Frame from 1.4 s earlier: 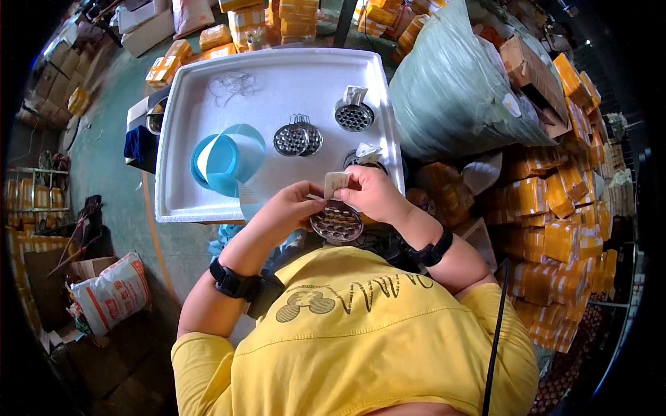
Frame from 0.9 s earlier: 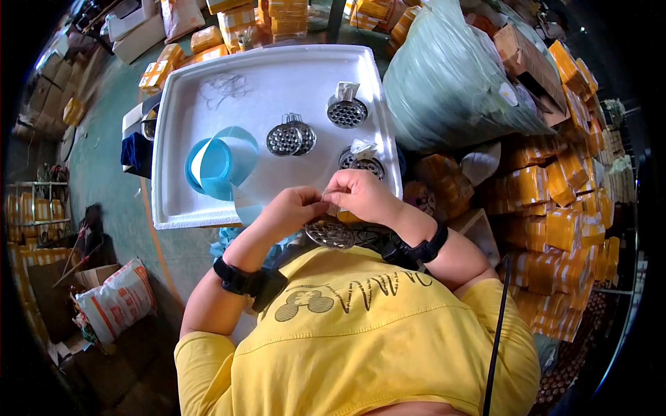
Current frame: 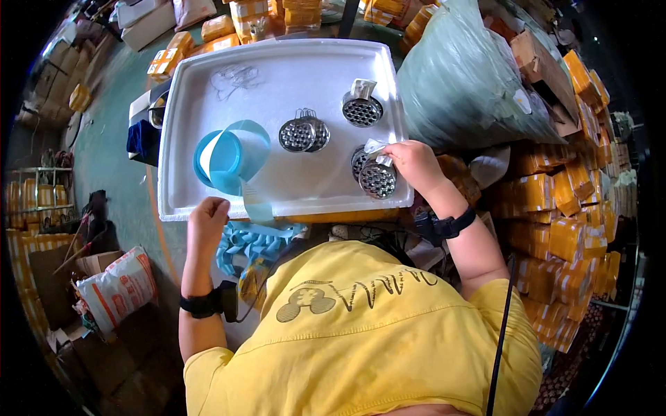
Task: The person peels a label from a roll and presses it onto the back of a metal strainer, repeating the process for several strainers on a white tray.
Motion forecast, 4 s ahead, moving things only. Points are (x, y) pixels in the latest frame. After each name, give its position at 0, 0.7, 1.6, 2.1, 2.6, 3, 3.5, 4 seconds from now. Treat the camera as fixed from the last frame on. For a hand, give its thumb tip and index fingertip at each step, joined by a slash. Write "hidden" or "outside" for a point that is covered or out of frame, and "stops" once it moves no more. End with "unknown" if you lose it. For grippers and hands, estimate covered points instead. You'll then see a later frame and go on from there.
label roll with blue backing: (231, 159) (252, 184) (243, 188) (243, 179) (238, 177) (239, 177) (230, 151) (221, 149)
white label: hidden (294, 209) (284, 207) (278, 203) (276, 198) (275, 197) (376, 138) (407, 157)
left hand: (226, 204)/(225, 206) (276, 195)/(290, 196) (261, 191)/(274, 190) (251, 181)/(266, 180) (253, 174)/(265, 172) (253, 176)/(267, 175) (232, 146)/(221, 152) (290, 134)/(280, 119)
right hand: (391, 156)/(387, 151) (288, 199)/(280, 181) (289, 191)/(282, 182) (283, 185)/(277, 178) (281, 188)/(271, 171) (285, 187)/(280, 182) (389, 146)/(397, 140) (419, 166)/(422, 149)

